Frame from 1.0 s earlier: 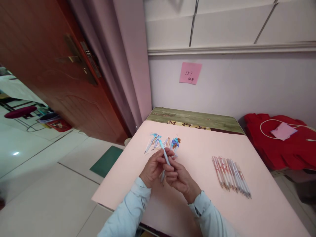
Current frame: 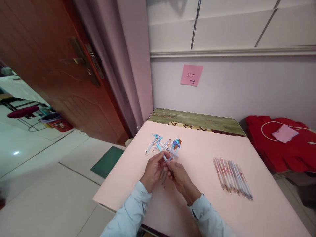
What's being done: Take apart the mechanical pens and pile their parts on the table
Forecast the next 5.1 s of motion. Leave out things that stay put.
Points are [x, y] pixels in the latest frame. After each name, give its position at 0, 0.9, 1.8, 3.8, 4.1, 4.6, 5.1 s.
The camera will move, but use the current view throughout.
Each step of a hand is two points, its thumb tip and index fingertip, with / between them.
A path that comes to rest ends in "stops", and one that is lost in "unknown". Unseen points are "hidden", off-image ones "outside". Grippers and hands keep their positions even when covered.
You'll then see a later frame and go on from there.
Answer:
light blue pen with turquoise top: [164, 156] [147, 147] [149, 141] hidden hidden hidden hidden
lavender pen: hidden [161, 169] [161, 169] [174, 167] [174, 168] stops
left hand: [164, 152]/[166, 154] [147, 143]/[146, 145] [152, 142]/[151, 144] unknown
right hand: [166, 160]/[165, 166] [174, 154]/[175, 161] [174, 151]/[174, 150] [177, 171]/[173, 174] [176, 171]/[173, 176] [174, 169]/[174, 178] [175, 172]/[176, 178]

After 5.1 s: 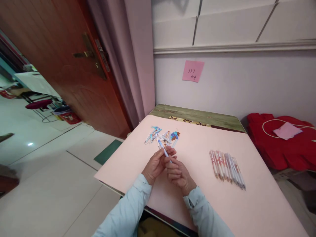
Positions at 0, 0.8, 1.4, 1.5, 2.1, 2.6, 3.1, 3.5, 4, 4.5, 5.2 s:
lavender pen: [165, 151] [164, 150] [166, 150] [166, 150] [158, 151] [147, 141] [156, 134] [158, 142] [158, 142] [158, 142] hidden
peach pen: [161, 158] [161, 158] [161, 158] [161, 158] [161, 158] [161, 158] [161, 158] [161, 158] [163, 154] [166, 154] [165, 156]
lavender pen barrel: hidden hidden hidden hidden hidden [169, 147] [162, 141] [169, 146] [172, 148] stops
left hand: [164, 148]/[169, 149] [164, 147]/[166, 149] [167, 146]/[169, 148] [167, 146]/[168, 147] [156, 147]/[157, 148] [145, 137]/[145, 138] [156, 130]/[156, 132] [155, 147]/[152, 149] [160, 157]/[158, 159] [168, 158]/[166, 161] [164, 151]/[168, 151]
right hand: [167, 155]/[169, 161] [170, 154]/[168, 166] [173, 151]/[171, 165] [171, 152]/[170, 163] [169, 156]/[169, 159] [171, 150]/[172, 149] [159, 143]/[160, 142] [172, 150]/[174, 155] [176, 156]/[176, 160] [165, 161]/[165, 166] [168, 159]/[165, 165]

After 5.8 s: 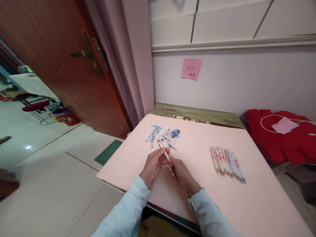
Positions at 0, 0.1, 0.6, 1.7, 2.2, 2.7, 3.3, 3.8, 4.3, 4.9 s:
peach pen: [166, 155] [165, 154] [166, 153] [151, 144] [156, 138] hidden hidden hidden hidden hidden
left hand: [165, 148]/[167, 150] [165, 148]/[166, 150] [166, 148]/[167, 150] [150, 140]/[150, 142] [155, 134]/[154, 137] [158, 142]/[155, 143] [155, 158]/[156, 157] [164, 157]/[162, 157] [167, 152]/[164, 157] [166, 148]/[170, 147]
right hand: [170, 153]/[165, 165] [168, 154]/[166, 163] [169, 155]/[169, 163] [172, 155]/[173, 162] [166, 139]/[165, 142] [175, 140]/[174, 142] [176, 154]/[174, 158] [177, 155]/[174, 159] [175, 155]/[173, 159] [171, 159]/[168, 165]

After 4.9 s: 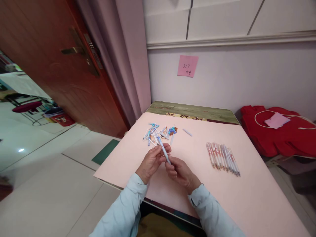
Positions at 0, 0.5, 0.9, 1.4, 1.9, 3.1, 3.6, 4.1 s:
pale blue pen: [164, 151] [165, 150] [167, 151] [162, 148] [161, 149] [150, 142] stops
left hand: [163, 146]/[167, 145] [166, 146]/[168, 148] [167, 145]/[168, 148] [164, 143]/[164, 146] [160, 142]/[160, 144] [150, 142]/[149, 139] [147, 139]/[142, 135] [146, 139]/[143, 135]
right hand: [168, 156]/[165, 162] [168, 154]/[167, 163] [170, 149]/[165, 160] [165, 153]/[167, 159] [165, 157]/[170, 159] [165, 137]/[169, 140] [189, 121]/[191, 122] unknown

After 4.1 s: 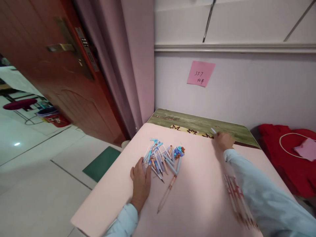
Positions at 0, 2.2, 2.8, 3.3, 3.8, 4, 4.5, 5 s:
peach pen with patterned top: [167, 194] hidden [180, 196] [180, 205] [178, 204] [177, 203] [178, 200] [178, 198]
left hand: [149, 167]/[145, 159] [199, 234]/[202, 228] [182, 203]/[180, 205] [179, 196]/[184, 190] [177, 195]/[179, 196] [176, 194]/[177, 194] [177, 191]/[178, 192] [177, 188]/[178, 190]

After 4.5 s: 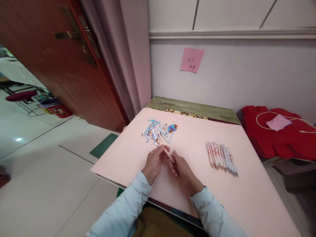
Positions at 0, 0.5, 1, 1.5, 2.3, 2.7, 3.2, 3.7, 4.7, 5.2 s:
peach pen with patterned top: [166, 151] [166, 150] [153, 140] [155, 135] hidden hidden hidden hidden hidden hidden
pale pinkish white pen: hidden hidden hidden hidden hidden hidden hidden [225, 155] [167, 164] [162, 160]
left hand: [165, 145]/[166, 148] [165, 144]/[166, 147] [159, 140]/[159, 143] [158, 135]/[154, 140] [156, 146]/[145, 133] [157, 142]/[148, 131] [157, 140]/[150, 129] [157, 137]/[149, 129] [166, 155]/[172, 155] [164, 156]/[167, 162]
right hand: [171, 152]/[168, 161] [169, 154]/[169, 162] [169, 155]/[171, 160] [166, 132]/[167, 133] [164, 142]/[166, 139] [171, 140]/[171, 138] [174, 142]/[173, 141] [221, 155]/[223, 159] [169, 165]/[163, 171] [162, 167]/[161, 170]

